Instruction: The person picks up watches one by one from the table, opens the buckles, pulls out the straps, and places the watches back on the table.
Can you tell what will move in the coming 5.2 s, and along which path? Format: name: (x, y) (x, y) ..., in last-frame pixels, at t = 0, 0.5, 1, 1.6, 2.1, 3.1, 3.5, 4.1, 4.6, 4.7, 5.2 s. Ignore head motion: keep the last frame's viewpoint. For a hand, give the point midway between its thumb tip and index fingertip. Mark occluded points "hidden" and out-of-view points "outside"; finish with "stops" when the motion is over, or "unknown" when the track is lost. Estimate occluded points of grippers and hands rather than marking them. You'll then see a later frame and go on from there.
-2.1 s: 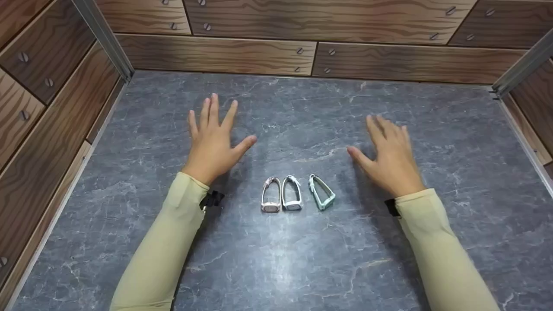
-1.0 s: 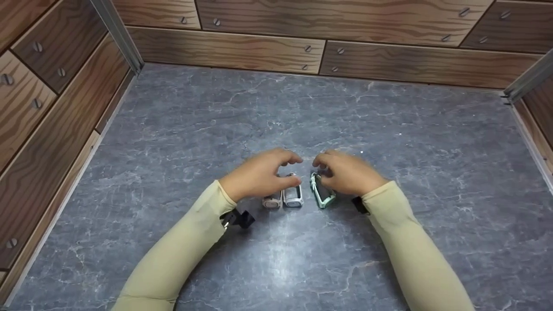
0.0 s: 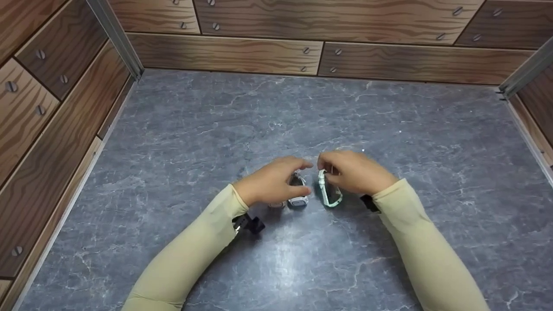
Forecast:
mint green watch: (328, 190) (326, 168) (328, 171) (331, 179) (330, 171) (339, 170) (342, 174) (341, 166) (341, 169) stops
left hand: (318, 181) (335, 176) (339, 178) (338, 180) (343, 174) (342, 174) (345, 172) (350, 167) stops
right hand: (329, 178) (339, 166) (344, 165) (342, 173) (342, 171) (349, 173) (350, 169) (350, 164) (349, 167) (349, 165) (350, 162)

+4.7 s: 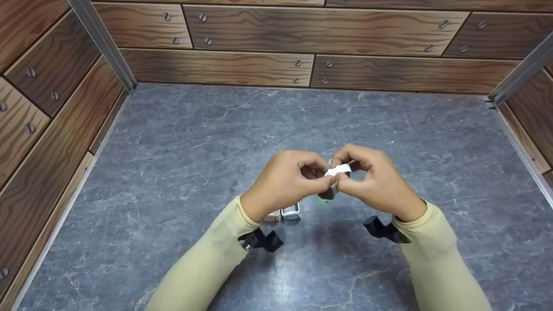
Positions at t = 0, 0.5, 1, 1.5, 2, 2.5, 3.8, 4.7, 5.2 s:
mint green watch: (334, 182) (334, 186) (328, 184) (327, 187) (326, 193) (328, 188) (323, 193) (329, 193) (329, 188)

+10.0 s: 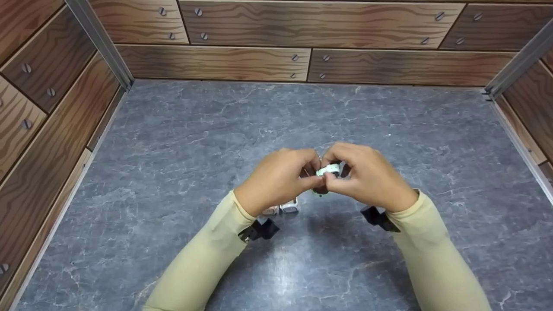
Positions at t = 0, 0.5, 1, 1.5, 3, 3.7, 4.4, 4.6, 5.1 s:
left hand: (328, 182) (328, 177) (327, 179) (332, 176) (330, 167) (334, 169) (327, 170) stops
right hand: (334, 177) (334, 173) (333, 173) (335, 166) (336, 165) (332, 168) stops

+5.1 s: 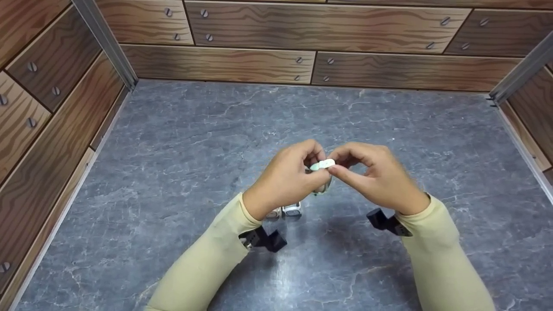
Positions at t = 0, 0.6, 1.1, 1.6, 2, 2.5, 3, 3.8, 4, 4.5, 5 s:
mint green watch: (326, 173) (335, 186) (328, 183) (330, 181) (333, 180) (329, 178) (331, 183) (329, 185) (327, 190) (330, 186) (331, 183)
left hand: (331, 175) (338, 176) (339, 173) (341, 174) (343, 174) (343, 170) (344, 178) (341, 179) (338, 181) (340, 177) (341, 176)

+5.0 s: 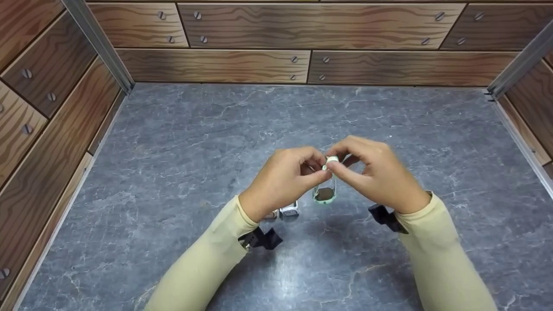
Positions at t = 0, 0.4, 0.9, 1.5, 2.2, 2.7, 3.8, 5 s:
mint green watch: (327, 182) (323, 186) (323, 185) (324, 181) (326, 178) (326, 179) (328, 177) (329, 168)
right hand: (333, 166) (333, 175) (332, 173) (334, 167) (339, 159) (341, 166) stops

